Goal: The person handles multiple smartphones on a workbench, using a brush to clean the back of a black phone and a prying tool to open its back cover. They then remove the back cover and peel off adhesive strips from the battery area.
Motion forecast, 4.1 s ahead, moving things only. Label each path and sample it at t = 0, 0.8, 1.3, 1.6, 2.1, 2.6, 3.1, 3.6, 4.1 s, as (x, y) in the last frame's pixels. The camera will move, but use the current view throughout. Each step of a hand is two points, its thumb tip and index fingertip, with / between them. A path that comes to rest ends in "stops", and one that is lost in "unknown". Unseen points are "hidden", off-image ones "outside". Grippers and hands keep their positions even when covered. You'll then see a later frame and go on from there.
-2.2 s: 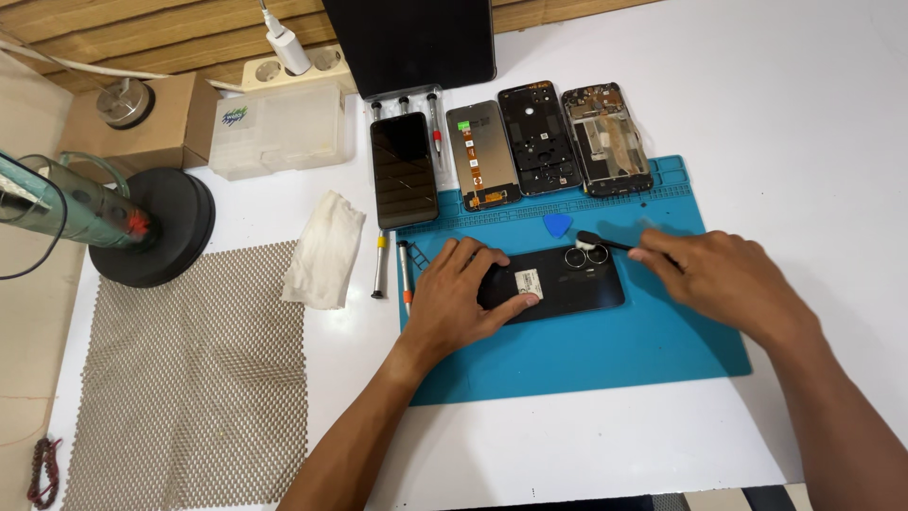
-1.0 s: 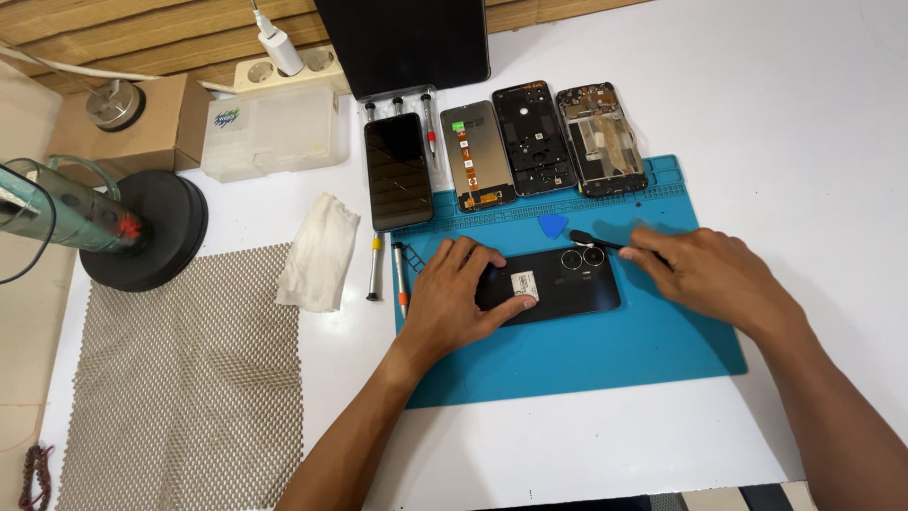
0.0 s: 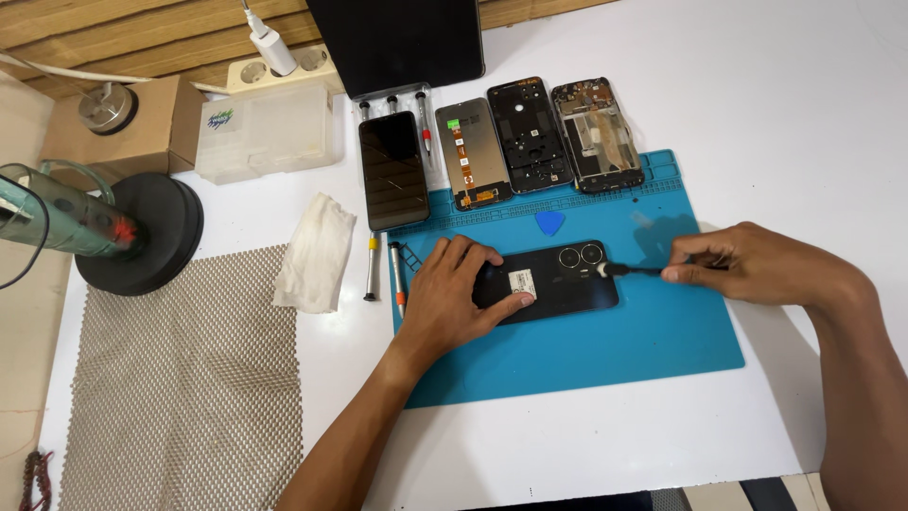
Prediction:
black toothbrush: (667, 271) (674, 279) (665, 293) (638, 298) (573, 315) (523, 326) (499, 311) (500, 269) (511, 260)
left hand: (530, 302)/(494, 266) (528, 303)/(492, 268) (513, 288)/(491, 264) (489, 272)/(492, 264) (491, 278)/(491, 267) (478, 256)/(486, 255) (453, 235)/(478, 240) (437, 231)/(463, 226) (513, 333)/(470, 223)
right hand: (666, 278)/(690, 295) (666, 287)/(697, 301) (668, 302)/(689, 314) (644, 310)/(664, 321) (578, 331)/(587, 321) (537, 341)/(540, 321) (506, 321)/(515, 308) (500, 285)/(521, 283) (527, 269)/(546, 266)

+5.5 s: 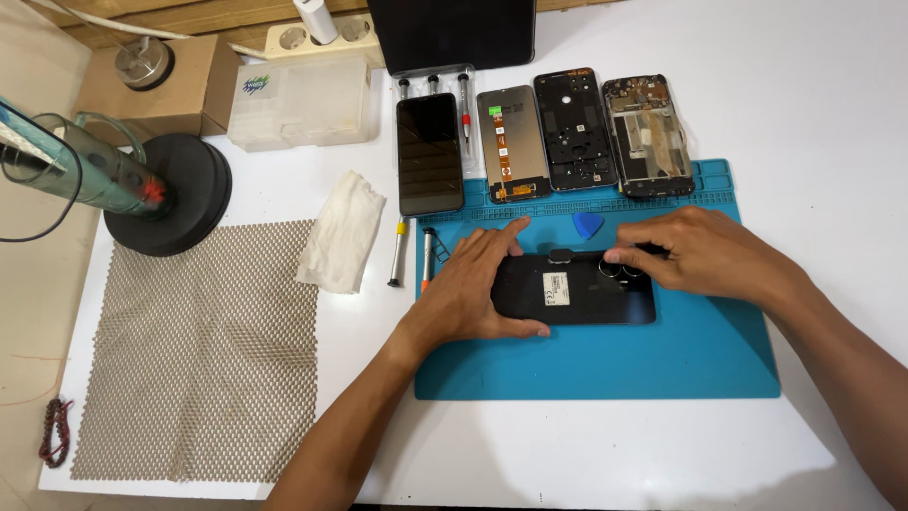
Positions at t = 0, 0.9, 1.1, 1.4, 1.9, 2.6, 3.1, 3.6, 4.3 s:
black toothbrush: (610, 255) (664, 261) (674, 258) (679, 233) (680, 245) (672, 246) (676, 240) (677, 256) (686, 249)
left hand: (545, 343)/(523, 222) (545, 340)/(531, 232) (545, 340)/(531, 235) (543, 342)/(535, 252) (542, 342)/(534, 254) (543, 340)/(535, 254) (544, 341)/(534, 254) stops
right hand: (606, 265)/(635, 274) (671, 268)/(693, 280) (689, 263)/(706, 274) (686, 241)/(719, 257) (680, 253)/(712, 268) (666, 255)/(702, 269) (678, 248)/(713, 263) (677, 263)/(708, 276) (696, 256)/(719, 270)

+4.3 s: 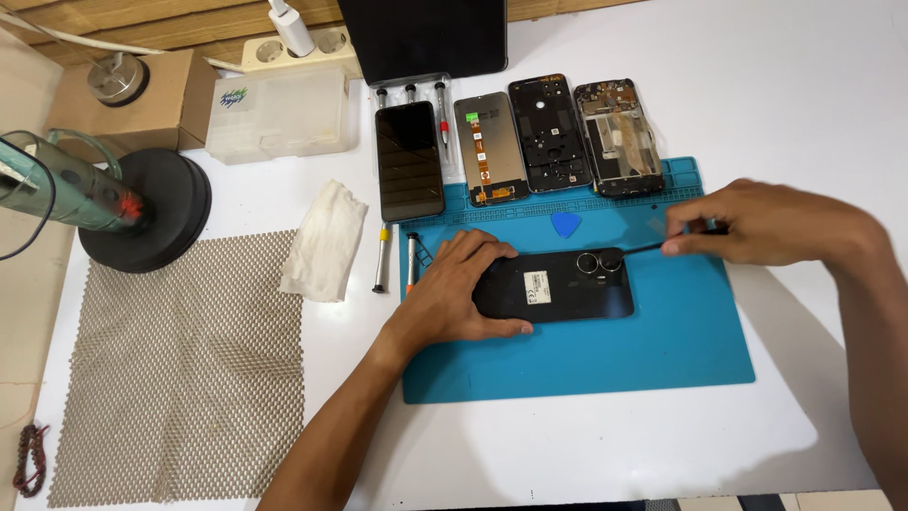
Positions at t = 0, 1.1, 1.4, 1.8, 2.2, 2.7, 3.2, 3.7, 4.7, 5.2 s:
black toothbrush: (661, 244) (641, 218) (680, 225) stops
black smartphone body with white battery: (553, 287) (553, 287) (553, 287) (553, 287) (553, 287) (553, 287) (553, 287) (553, 287) (555, 289) (567, 268)
black phone back cover: (553, 287) (553, 287) (553, 287) (554, 277) (553, 258) (553, 258) (551, 249) (524, 218) (526, 225) (526, 225)
left hand: (526, 338)/(510, 258) (527, 331)/(508, 256) (527, 330)/(508, 254) (529, 318)/(508, 254) (506, 284)/(506, 243) (502, 278)/(503, 242) (495, 266)/(494, 235) (464, 243)/(460, 224) (475, 240)/(461, 212) (524, 292)/(516, 279)
right hand: (672, 251)/(695, 264) (619, 259)/(631, 219) (590, 337)/(583, 228) (593, 314)/(590, 241) (598, 270)/(599, 234) (597, 268)/(600, 234) (603, 263)/(610, 223) (624, 244)/(626, 215) (613, 336)/(596, 229) (620, 267)/(614, 210)

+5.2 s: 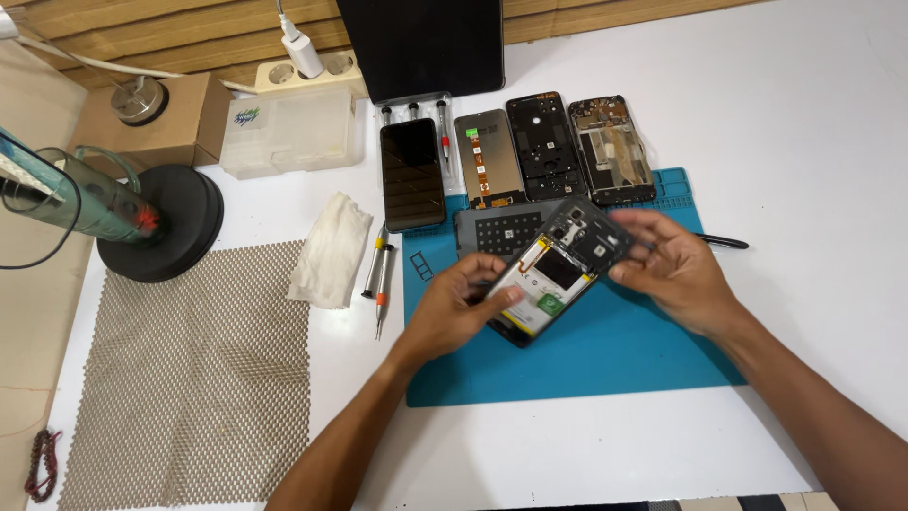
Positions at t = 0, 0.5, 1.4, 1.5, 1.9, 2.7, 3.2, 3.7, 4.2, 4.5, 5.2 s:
black toothbrush: (707, 238) (707, 238) (707, 238) (707, 238) (707, 238) (656, 233) (635, 262) (627, 293) (628, 280) (632, 289) (647, 297)
black smartphone body with white battery: (558, 273) (570, 286) (557, 278) (548, 272) (541, 285) (543, 294) stops
left hand: (518, 298)/(512, 286) (552, 327)/(553, 286) (518, 289)/(525, 253) (502, 276)/(495, 245) (513, 289)/(502, 255) (523, 343)/(497, 259) (529, 348)/(503, 265) stops
right hand: (612, 273)/(605, 219) (591, 271)/(581, 235) (597, 263)/(590, 242) (593, 279)/(595, 265) (595, 286)/(612, 283) (655, 244)/(661, 234) (644, 283)/(639, 277) (632, 318)/(611, 310) (632, 301)/(620, 293) (647, 312)/(632, 299) (667, 320)/(667, 314)

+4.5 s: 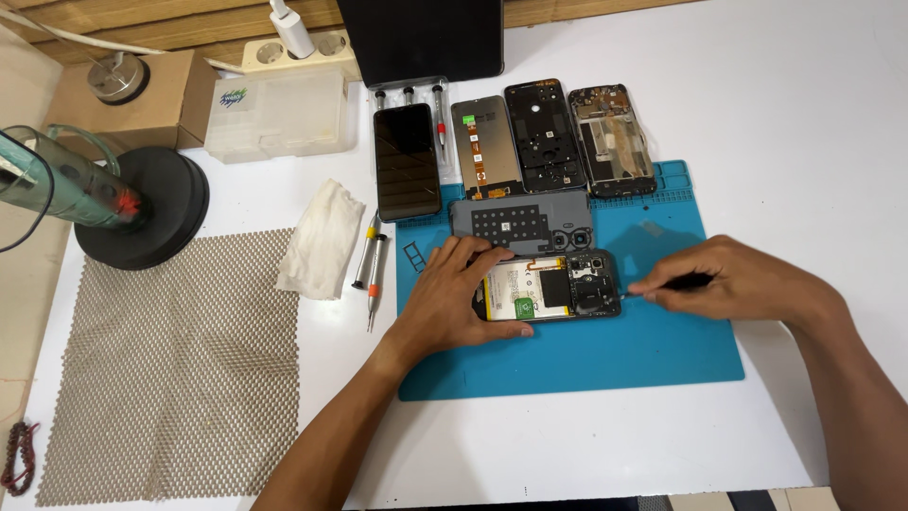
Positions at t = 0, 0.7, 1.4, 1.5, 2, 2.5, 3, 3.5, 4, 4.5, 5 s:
black toothbrush: (650, 290) (659, 297) (658, 266) (658, 287) (663, 247) (669, 297) (607, 313) (553, 318) (519, 307) (518, 269) (576, 260)
left hand: (529, 341)/(503, 256) (528, 341)/(504, 255) (528, 342)/(504, 256) (529, 341)/(503, 255) (528, 344)/(504, 256) (527, 343)/(503, 257) (501, 356)/(503, 254) (474, 347)/(497, 251) (475, 359)/(475, 233) (476, 360)/(472, 234) (512, 355)/(483, 253)
right hand: (647, 308)/(632, 295) (665, 316)/(665, 310) (662, 287)/(664, 279) (674, 307)/(687, 304) (666, 266)/(662, 252) (678, 312)/(689, 313) (615, 334)/(600, 312) (570, 335)/(542, 317) (539, 318)/(515, 309) (552, 291)/(525, 267) (605, 284)/(571, 256)

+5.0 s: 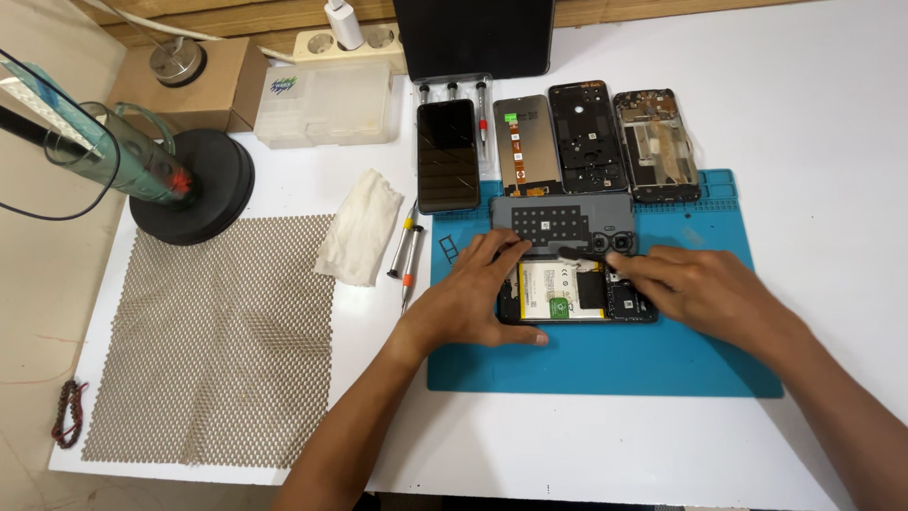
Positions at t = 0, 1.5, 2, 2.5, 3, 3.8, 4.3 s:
black toothbrush: (619, 258) (695, 224) (699, 241) (709, 254) stops
silver screwdriver with orange band: (411, 270) (411, 270) (411, 270) (411, 270) (437, 255) (479, 232) (497, 240)
left hand: (544, 349)/(520, 246) (580, 338)/(568, 268) (575, 339)/(562, 269) (571, 348)/(561, 279) (420, 273)/(402, 265) (492, 250)/(464, 188) (512, 268)/(497, 209)
right hand: (643, 286)/(610, 255) (689, 239)/(695, 225) (696, 258)/(700, 245) (640, 282)/(639, 255) (590, 303)/(587, 273) (579, 350)/(574, 274) (585, 358)/(575, 280)

